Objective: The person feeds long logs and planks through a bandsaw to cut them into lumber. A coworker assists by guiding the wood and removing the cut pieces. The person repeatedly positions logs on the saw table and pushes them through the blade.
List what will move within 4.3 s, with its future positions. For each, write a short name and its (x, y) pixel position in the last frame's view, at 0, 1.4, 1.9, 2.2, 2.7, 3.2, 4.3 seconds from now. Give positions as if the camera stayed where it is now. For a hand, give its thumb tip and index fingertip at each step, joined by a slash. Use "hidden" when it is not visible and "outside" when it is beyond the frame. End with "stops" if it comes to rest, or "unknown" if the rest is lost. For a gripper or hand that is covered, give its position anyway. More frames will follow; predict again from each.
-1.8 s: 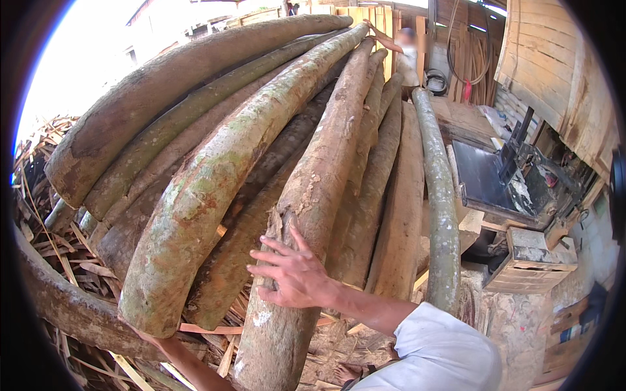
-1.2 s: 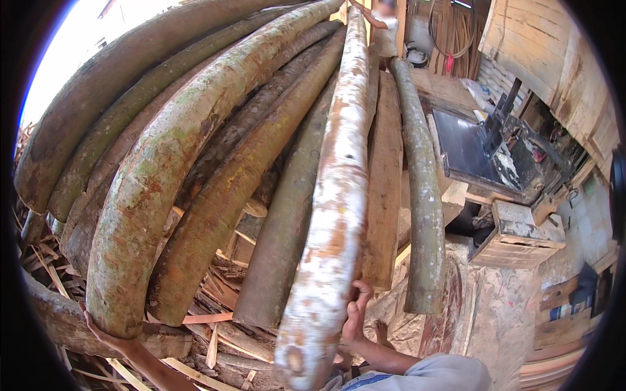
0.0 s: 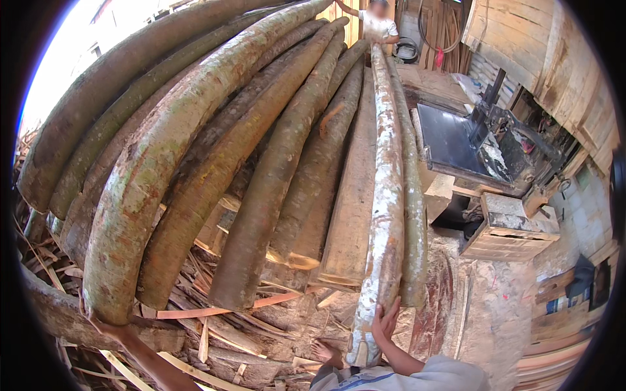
brown log with white patches: (387, 195) (376, 211) stops
thick lichen-covered log: (158, 145) (192, 173) (284, 203) (339, 217) (341, 225) (337, 237) (337, 237)
yellowish-green knotted log: (210, 171) (210, 171) (210, 171) (210, 171) (210, 171) (227, 159) (386, 265)
left hand: (91, 312)/(82, 294) (139, 357)/(139, 349) (218, 390)/(182, 378) (285, 387)/(252, 379) (185, 355)/(182, 342) (134, 275)/(153, 263) outside
right hand: (378, 306)/(399, 297) (176, 249)/(175, 207) (263, 285)/(252, 254) (303, 302)/(294, 282) (294, 312)/(291, 288) (177, 277)/(181, 280) (353, 375)/(320, 372)

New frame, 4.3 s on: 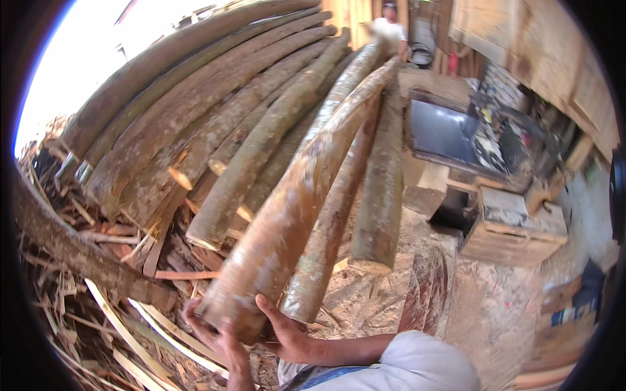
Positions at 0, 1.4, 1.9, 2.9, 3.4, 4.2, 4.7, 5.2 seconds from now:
yellowish-green knotted log: (298, 195) (397, 207) (411, 194) (418, 187) (409, 187) (410, 188) (403, 185) (403, 185)
grey-green mottled log: (259, 147) (259, 147) (262, 167) (287, 153) (303, 134) (346, 178) (362, 177) (365, 159)
thick tan-brown log: (156, 64) (156, 64) (156, 64) (156, 64) (156, 64) (156, 64) (156, 64) (142, 74)
left hand: (225, 318)/(197, 298) (350, 349)/(353, 340) (215, 255)/(204, 246) (224, 235)/(232, 243) (242, 270)/(227, 232) (348, 313)/(352, 276) (111, 143)/(101, 136) (71, 122)/(66, 130)
right hand: (264, 299)/(249, 302) (413, 310)/(404, 306) (431, 286)/(430, 286) (435, 298)/(441, 303) (423, 297)/(431, 303) (412, 289)/(430, 288) (357, 249)/(377, 244) (364, 255)/(380, 253)

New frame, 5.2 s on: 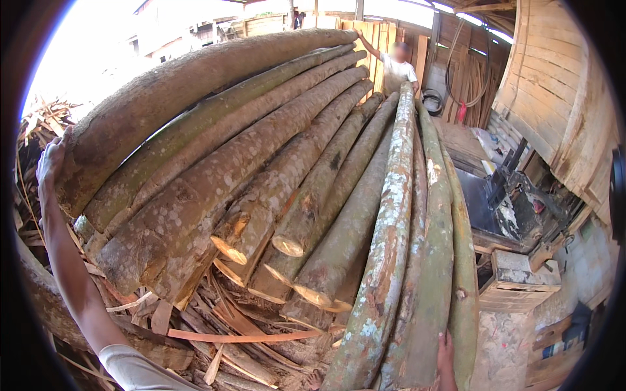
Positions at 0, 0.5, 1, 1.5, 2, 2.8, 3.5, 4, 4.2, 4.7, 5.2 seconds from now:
grey-green mottled log: (435, 244) (436, 260) (444, 271) (434, 269) (441, 252) (456, 355) stops
thick tan-brown log: (181, 83) (195, 110) (289, 189) (353, 251) stops
slim green log: (196, 117) (196, 117) (196, 117) (196, 117) (203, 124) (340, 251) (477, 306) (471, 276) (451, 300) hidden hidden
left hand: (64, 130)/(57, 138) (97, 166)/(62, 154) (189, 261)/(149, 242) (195, 302)/(143, 291) (104, 231)/(94, 189) outside outside outside outside outside outside
right hand: (441, 335)/(446, 329) (440, 334)/(446, 328) (432, 331)/(441, 324) (434, 328)/(443, 318) (439, 330)/(447, 321) (360, 375)/(353, 354) outside/(465, 386) (477, 345)/(468, 344) (458, 331)/(456, 327) (429, 362)/(427, 356) outside

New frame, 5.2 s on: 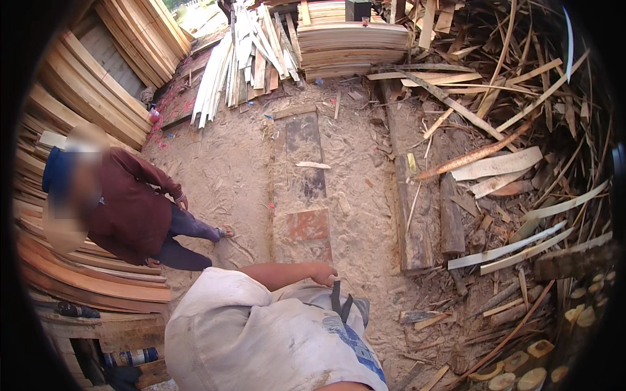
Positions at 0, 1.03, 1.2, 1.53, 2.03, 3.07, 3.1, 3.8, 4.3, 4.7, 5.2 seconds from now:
left hand: (333, 288)/(337, 276) (302, 143)/(301, 145) (315, 127)/(315, 129) (362, 187)/(364, 188) (372, 287)/(375, 284) outside outside outside outside outside outside
right hand: (372, 336)/(367, 337) (370, 166)/(372, 172) (359, 205)/(359, 213) (306, 255)/(305, 260) (277, 323)/(278, 320) outside outside outside outside outside outside

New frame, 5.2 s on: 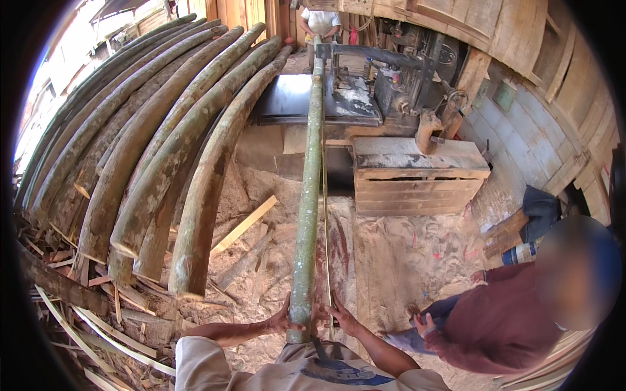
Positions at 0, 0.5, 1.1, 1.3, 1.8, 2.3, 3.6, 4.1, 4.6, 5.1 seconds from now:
slim green log: (311, 171) (304, 280) outside outside hidden hidden (287, 366) (296, 158) (318, 49) (318, 49)
thin bark offcut strip: (325, 200) (326, 254) (323, 338) (323, 367) outside outside (436, 268) (436, 268) hidden hidden
left hand: (304, 330)/(290, 292) (298, 390)/(284, 352) outside outside outside unknown
right hand: (327, 307)/(332, 294) (326, 374)/(333, 355) outside outside outside unknown

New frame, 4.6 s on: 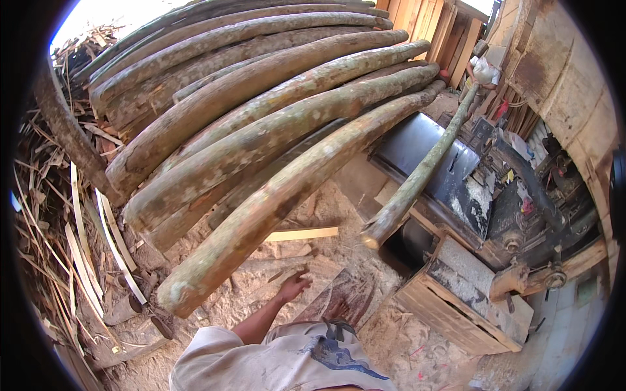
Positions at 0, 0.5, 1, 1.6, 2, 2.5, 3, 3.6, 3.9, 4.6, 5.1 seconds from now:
slim green log: (430, 161) (430, 161) (430, 161) (430, 161) (430, 161) (430, 161) (430, 161) (455, 157) (456, 156) (441, 198) (413, 254)
thin bark offcut strip: hidden hidden hidden hidden hidden hidden (463, 168) (463, 168) (440, 197) (423, 231) (394, 278)
left hand: (308, 282)/(305, 274) (298, 297)/(293, 291) (272, 315)/(270, 306) (273, 333)/(269, 326) (299, 270)/(302, 265) (322, 257)/(319, 255) (373, 219)/(367, 217) (406, 202)/(403, 193) (391, 231)/(392, 216) (338, 297)/(351, 272) (285, 342)/(307, 316)
right hand: (360, 352)/(356, 354) (372, 315)/(370, 317) (324, 363)/(323, 363) (335, 364)/(334, 364) (357, 328)/(353, 332) (464, 225)/(464, 224) (517, 174)/(525, 172) (485, 189)/(496, 186) (415, 232)/(422, 231) (364, 299)/(371, 290) (313, 350)/(334, 333)

